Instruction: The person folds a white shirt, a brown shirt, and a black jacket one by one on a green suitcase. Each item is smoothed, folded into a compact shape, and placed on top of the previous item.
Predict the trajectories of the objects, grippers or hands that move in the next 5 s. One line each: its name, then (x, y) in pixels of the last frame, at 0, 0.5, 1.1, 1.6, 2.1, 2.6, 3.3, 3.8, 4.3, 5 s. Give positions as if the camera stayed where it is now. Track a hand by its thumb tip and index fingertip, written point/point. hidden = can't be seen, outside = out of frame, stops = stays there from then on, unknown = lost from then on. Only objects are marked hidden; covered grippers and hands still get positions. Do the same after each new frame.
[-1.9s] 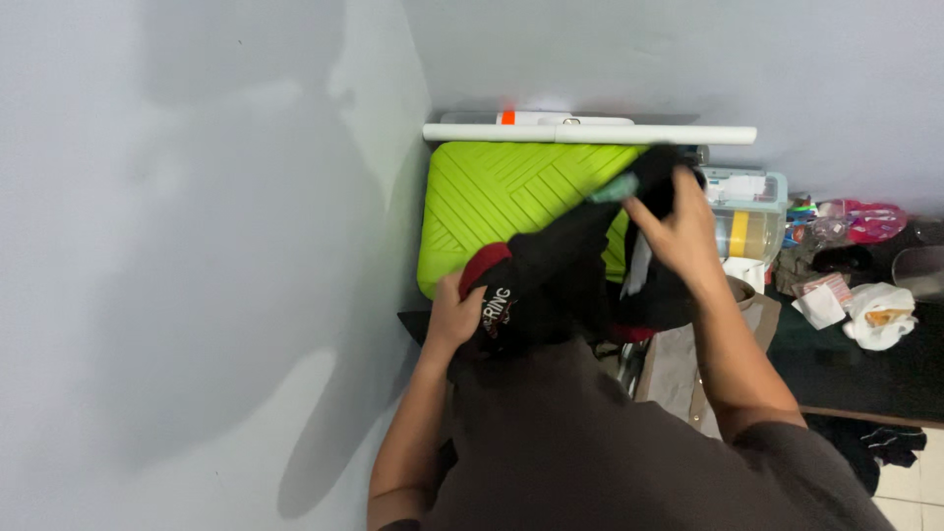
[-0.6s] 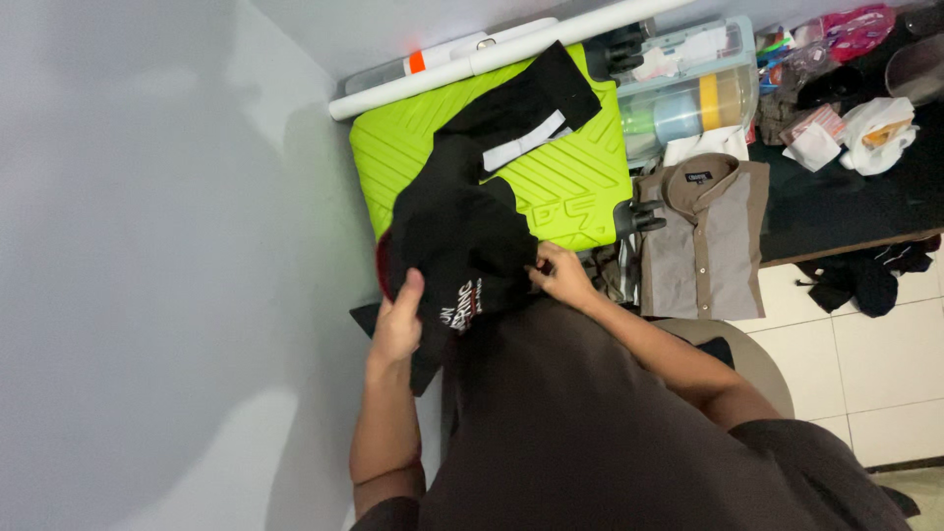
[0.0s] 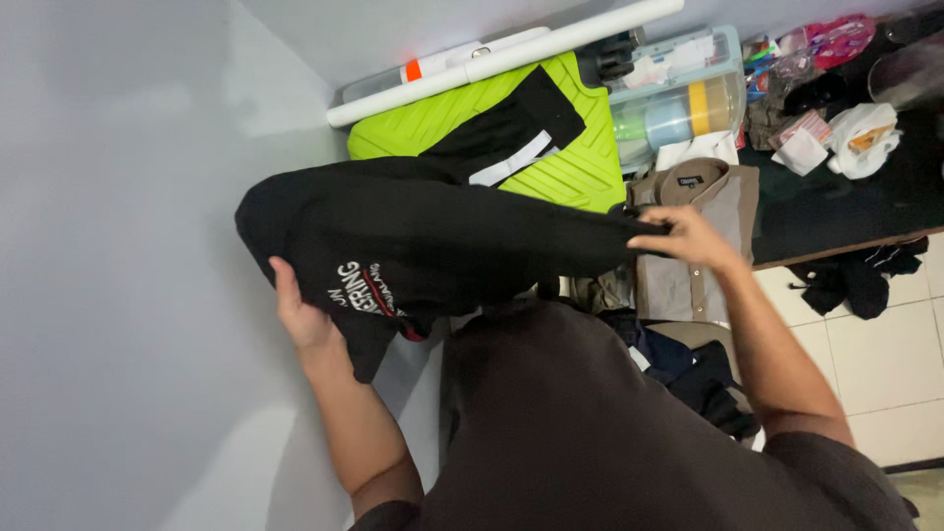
black jacket with red panels: (428, 236) (486, 187) (485, 175) (480, 174) (481, 178) (478, 189) (489, 199) (485, 181) (481, 171) (474, 175)
left hand: (276, 261)/(318, 225) (329, 224)/(323, 199) (364, 219)/(355, 209) (360, 217)/(354, 206) (357, 213)/(349, 207) (348, 214)/(350, 205) (352, 208)/(343, 202) (330, 189)/(325, 174) (337, 191)/(324, 164) (345, 174)/(321, 132)
right hand: (637, 245)/(644, 240) (673, 58)/(670, 54) (550, 73)/(555, 52) (500, 45)/(505, 25) unknown

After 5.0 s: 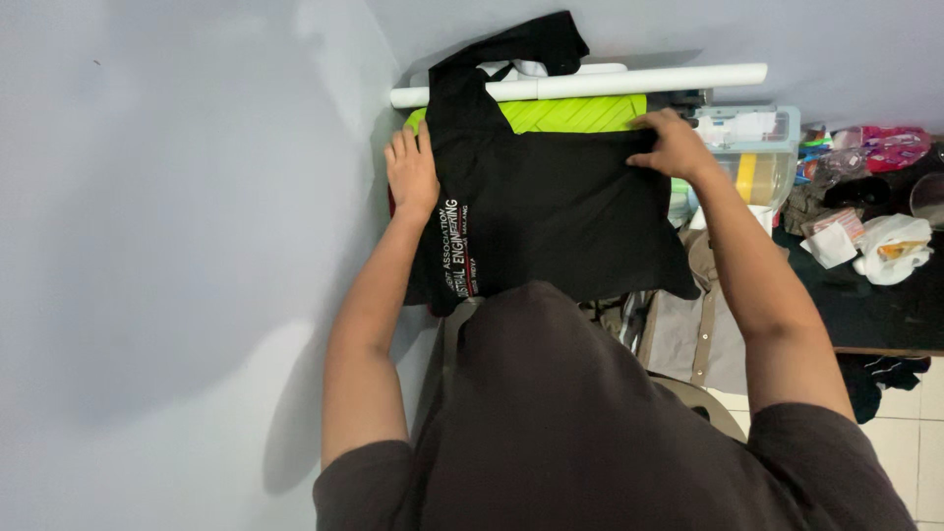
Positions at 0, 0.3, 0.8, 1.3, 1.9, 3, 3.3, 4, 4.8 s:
black jacket with red panels: (546, 209) (537, 209) (529, 232) (530, 240) (518, 198) (526, 234) (528, 228) (564, 165) (536, 158)
left hand: (424, 166)/(418, 121) (420, 155)/(416, 149) (424, 192)/(412, 178) (429, 216)/(408, 188) (419, 157)/(406, 146) (419, 196)/(424, 209) (389, 190)/(412, 197) (399, 94)/(416, 86) (393, 120)/(376, 90)
right hand: (633, 163)/(636, 126) (611, 172)/(616, 137) (611, 196)/(619, 184) (603, 241)/(602, 215) (620, 151)/(621, 122) (679, 191)/(676, 199) (680, 163)/(672, 165) (769, 61)/(797, 46) (710, 102)/(755, 73)

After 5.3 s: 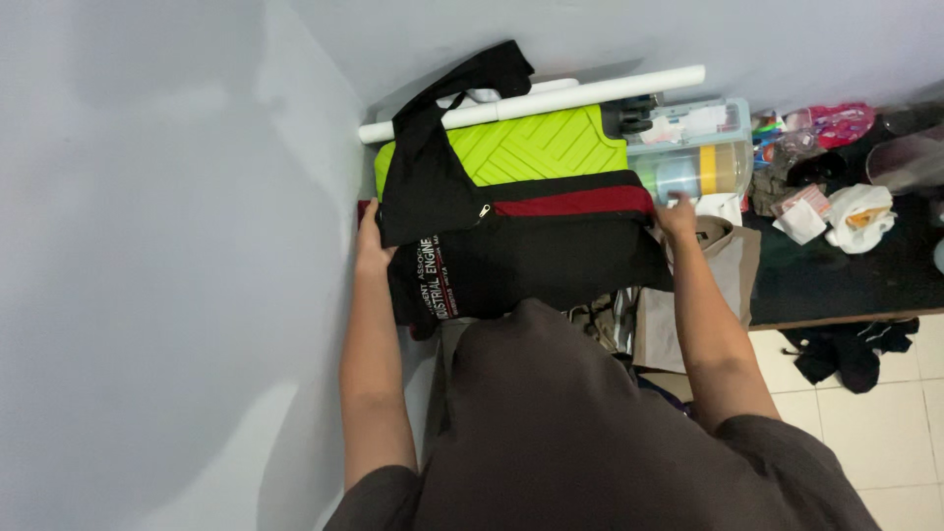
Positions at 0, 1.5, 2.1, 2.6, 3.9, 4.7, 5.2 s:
black jacket with red panels: (519, 243) (501, 227) (496, 241) (491, 244) (495, 258) (490, 239) (480, 244)
left hand: (374, 198)/(390, 200) (366, 214)/(383, 208) (384, 222)/(374, 209) (391, 231)/(382, 213) (382, 229)/(370, 234) (455, 276)/(448, 236) (416, 295)/(418, 276)
right hand: (655, 199)/(665, 178) (468, 281)/(453, 279) (442, 208)/(398, 194) (564, 251)/(555, 230) (568, 327)/(586, 308) (497, 341)/(502, 325) (510, 309)/(510, 298)

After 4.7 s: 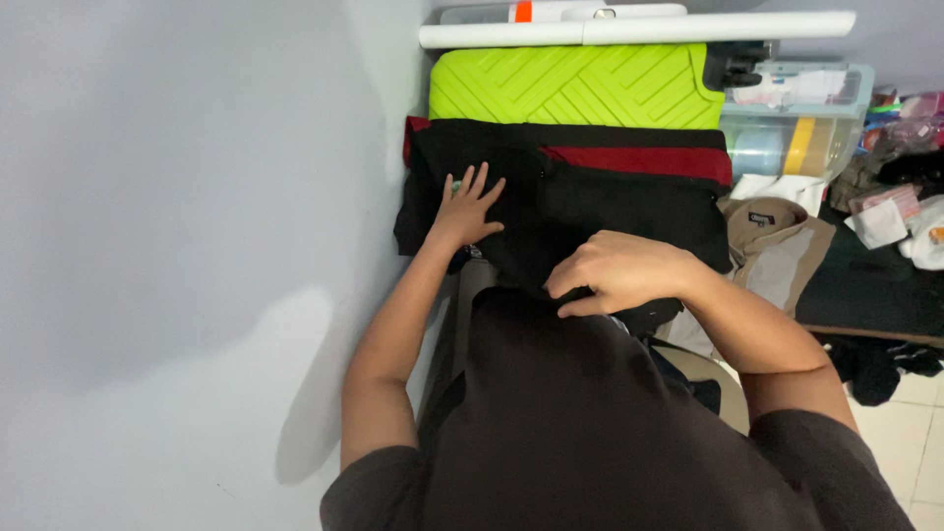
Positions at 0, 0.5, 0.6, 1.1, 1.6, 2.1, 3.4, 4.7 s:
black jacket with red panels: (561, 199) (551, 202) (555, 199) (567, 209) (562, 216) (559, 222) (564, 227) (571, 223)
left hand: (501, 226)/(503, 181) (458, 238)/(465, 219) (460, 235)/(465, 225) (468, 198)/(467, 185) (466, 194)/(459, 194) (466, 220)/(465, 211) (458, 223)/(471, 195) (445, 182)/(438, 166)
right hand: (565, 318)/(570, 301) (586, 287)/(584, 273) (585, 283)/(585, 269) (686, 183)/(686, 174) (683, 178)/(694, 184) (711, 184)/(732, 170) (836, 287)/(818, 266) (708, 183)/(711, 170)

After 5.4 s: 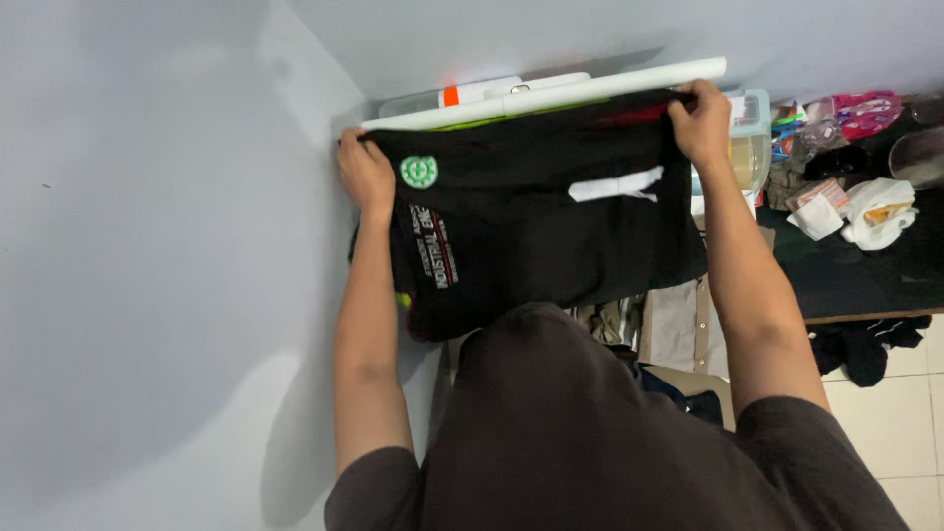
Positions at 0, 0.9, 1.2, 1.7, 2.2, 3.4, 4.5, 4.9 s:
black jacket with red panels: (531, 207) (521, 203) (528, 204) (528, 213) (545, 222) (517, 187) (512, 229) (514, 229)
left hand: (369, 143)/(363, 133) (417, 205)/(397, 174) (411, 312)/(393, 305) (442, 335)/(434, 323) (393, 339)/(400, 327) (363, 201)/(358, 194) (392, 376)/(396, 388) (387, 368)/(399, 375)
right hand: (675, 103)/(680, 93) (623, 170)/(636, 133) (710, 235)/(713, 228) (685, 275)/(667, 272) (723, 289)/(750, 271) (699, 166)/(689, 159) (693, 303)/(673, 272) (689, 295)/(678, 277)

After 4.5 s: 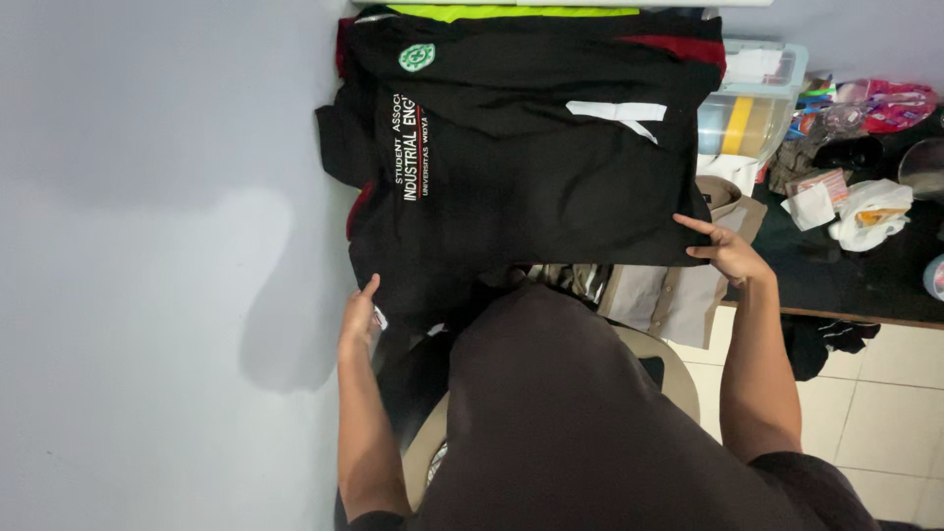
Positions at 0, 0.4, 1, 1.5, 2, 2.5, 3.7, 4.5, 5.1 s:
black jacket with red panels: (524, 145) (525, 147) (536, 122) (532, 100) (533, 92) (529, 101) (526, 96) (540, 82) (536, 77)
left hand: (374, 276)/(376, 291) (370, 268)/(380, 279) (352, 208)/(374, 204) (364, 96)/(385, 84) (425, 99)/(407, 75) (390, 90)/(424, 84) (401, 74)/(435, 51) (436, 108)/(443, 107) (375, 128)/(379, 132)
right hand: (689, 253)/(676, 220) (686, 247)/(679, 229) (734, 202)/(728, 198) (735, 120)/(729, 112) (517, 180)/(509, 168) (487, 176)/(509, 175) (594, 202)/(601, 198) (543, 72)/(553, 23) (509, 66)/(536, 12)

